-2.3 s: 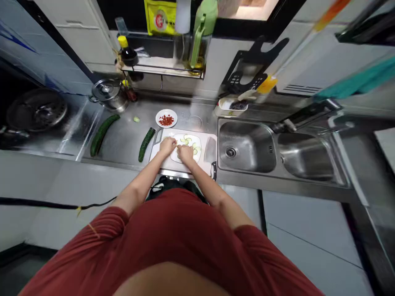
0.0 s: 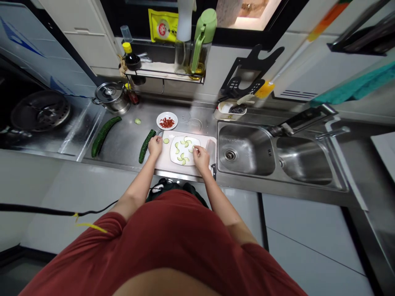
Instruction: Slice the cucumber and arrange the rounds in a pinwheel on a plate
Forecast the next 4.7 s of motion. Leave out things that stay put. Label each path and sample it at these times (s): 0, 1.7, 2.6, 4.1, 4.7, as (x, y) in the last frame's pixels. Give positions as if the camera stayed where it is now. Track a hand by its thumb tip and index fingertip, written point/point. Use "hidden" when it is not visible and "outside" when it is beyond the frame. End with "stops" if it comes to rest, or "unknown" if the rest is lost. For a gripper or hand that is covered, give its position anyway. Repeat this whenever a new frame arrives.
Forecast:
thin cucumber slice: (166, 141) hidden (191, 137) (184, 135) (183, 134)
right hand: (195, 149)/(193, 148) (199, 148)/(197, 146) (195, 133)/(194, 136) (191, 134)/(191, 137) (189, 135)/(189, 137)

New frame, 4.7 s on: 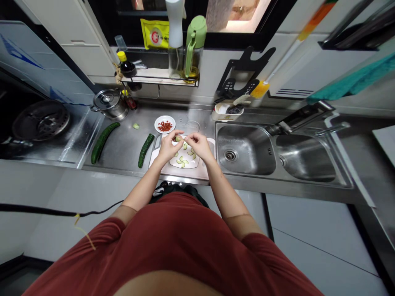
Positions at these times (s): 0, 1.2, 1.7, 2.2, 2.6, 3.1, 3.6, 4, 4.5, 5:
thin cucumber slice: (179, 138) (178, 147) stops
left hand: (184, 142)/(184, 133) (175, 146)/(175, 144) (173, 150)/(174, 149) (172, 151)/(174, 150) (172, 151)/(174, 150) stops
right hand: (186, 138)/(186, 141) (182, 144)/(181, 143) (180, 148)/(179, 147) (180, 149)/(179, 149) (180, 149)/(179, 149) (180, 150)/(180, 150) (179, 152)/(178, 151) stops

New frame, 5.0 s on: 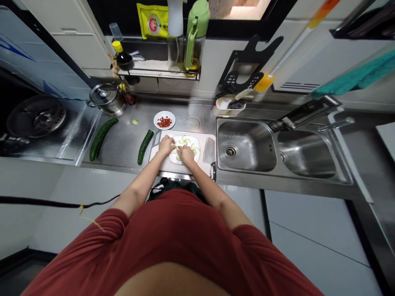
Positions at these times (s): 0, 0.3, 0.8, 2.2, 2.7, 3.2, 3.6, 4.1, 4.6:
left hand: (175, 147)/(174, 144) (176, 147)/(175, 144) (175, 147)/(174, 144) (175, 146)/(174, 145) (172, 147)/(172, 144) (172, 146)/(171, 144) (161, 132)/(161, 131) (162, 126)/(163, 126) (165, 126)/(165, 126)

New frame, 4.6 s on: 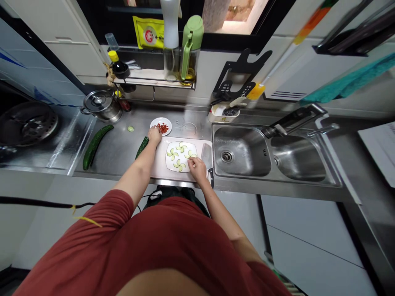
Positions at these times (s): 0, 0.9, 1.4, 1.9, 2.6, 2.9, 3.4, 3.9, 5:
small red chili piece: hidden hidden (163, 129) (166, 128) (179, 136) (179, 136) (182, 137) (188, 142) (183, 144)
left hand: (161, 132)/(161, 132) (161, 134)/(163, 132) (163, 131)/(163, 132) (169, 127)/(168, 129) (180, 137)/(178, 139) (178, 136)/(177, 133) (162, 128)/(161, 125) (155, 130)/(154, 125) (182, 143)/(181, 144)
right hand: (190, 161)/(188, 159) (189, 161)/(187, 160) (183, 161)/(181, 161) (185, 153)/(183, 153) (181, 136)/(179, 138) (180, 136)/(179, 138) (185, 137)/(183, 139) (190, 141)/(188, 142) (186, 143)/(184, 144)

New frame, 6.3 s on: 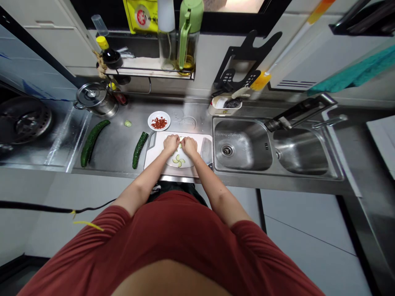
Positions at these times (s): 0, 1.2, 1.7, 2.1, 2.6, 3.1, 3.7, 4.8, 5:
left hand: (179, 141)/(179, 141) (179, 141)/(179, 140) (179, 142)/(179, 140) (176, 140)/(177, 139) (169, 140)/(171, 139) (158, 130)/(159, 129) (159, 125)/(160, 123) (162, 118)/(162, 117) (164, 119)/(164, 116)
right hand: (183, 141)/(183, 142) (184, 142)/(184, 141) (183, 142)/(184, 141) (186, 141)/(186, 141) (185, 147)/(185, 148) (185, 154)/(186, 156) (185, 158)/(186, 160) stops

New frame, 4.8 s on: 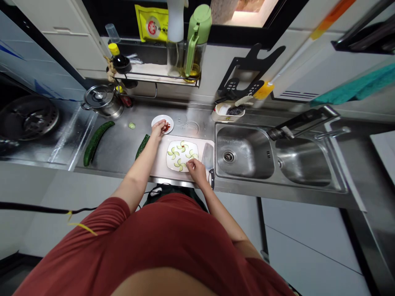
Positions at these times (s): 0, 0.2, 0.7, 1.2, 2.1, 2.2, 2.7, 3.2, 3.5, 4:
small red chili piece: (165, 123) (168, 123) (179, 131) (189, 139) (190, 142) (191, 143) (193, 155) stops
left hand: (166, 122)/(166, 120) (168, 122)/(167, 120) (179, 131)/(179, 128) (188, 142)/(190, 135) (187, 140)/(189, 133) (185, 140)/(186, 134) (186, 156)/(189, 154) (187, 159)/(190, 157) stops
right hand: (188, 163)/(188, 165) (190, 161)/(189, 162) (192, 143)/(192, 144) (190, 140)/(190, 140) (192, 143)/(192, 144) (194, 144)/(193, 145) (195, 154)/(194, 155) stops

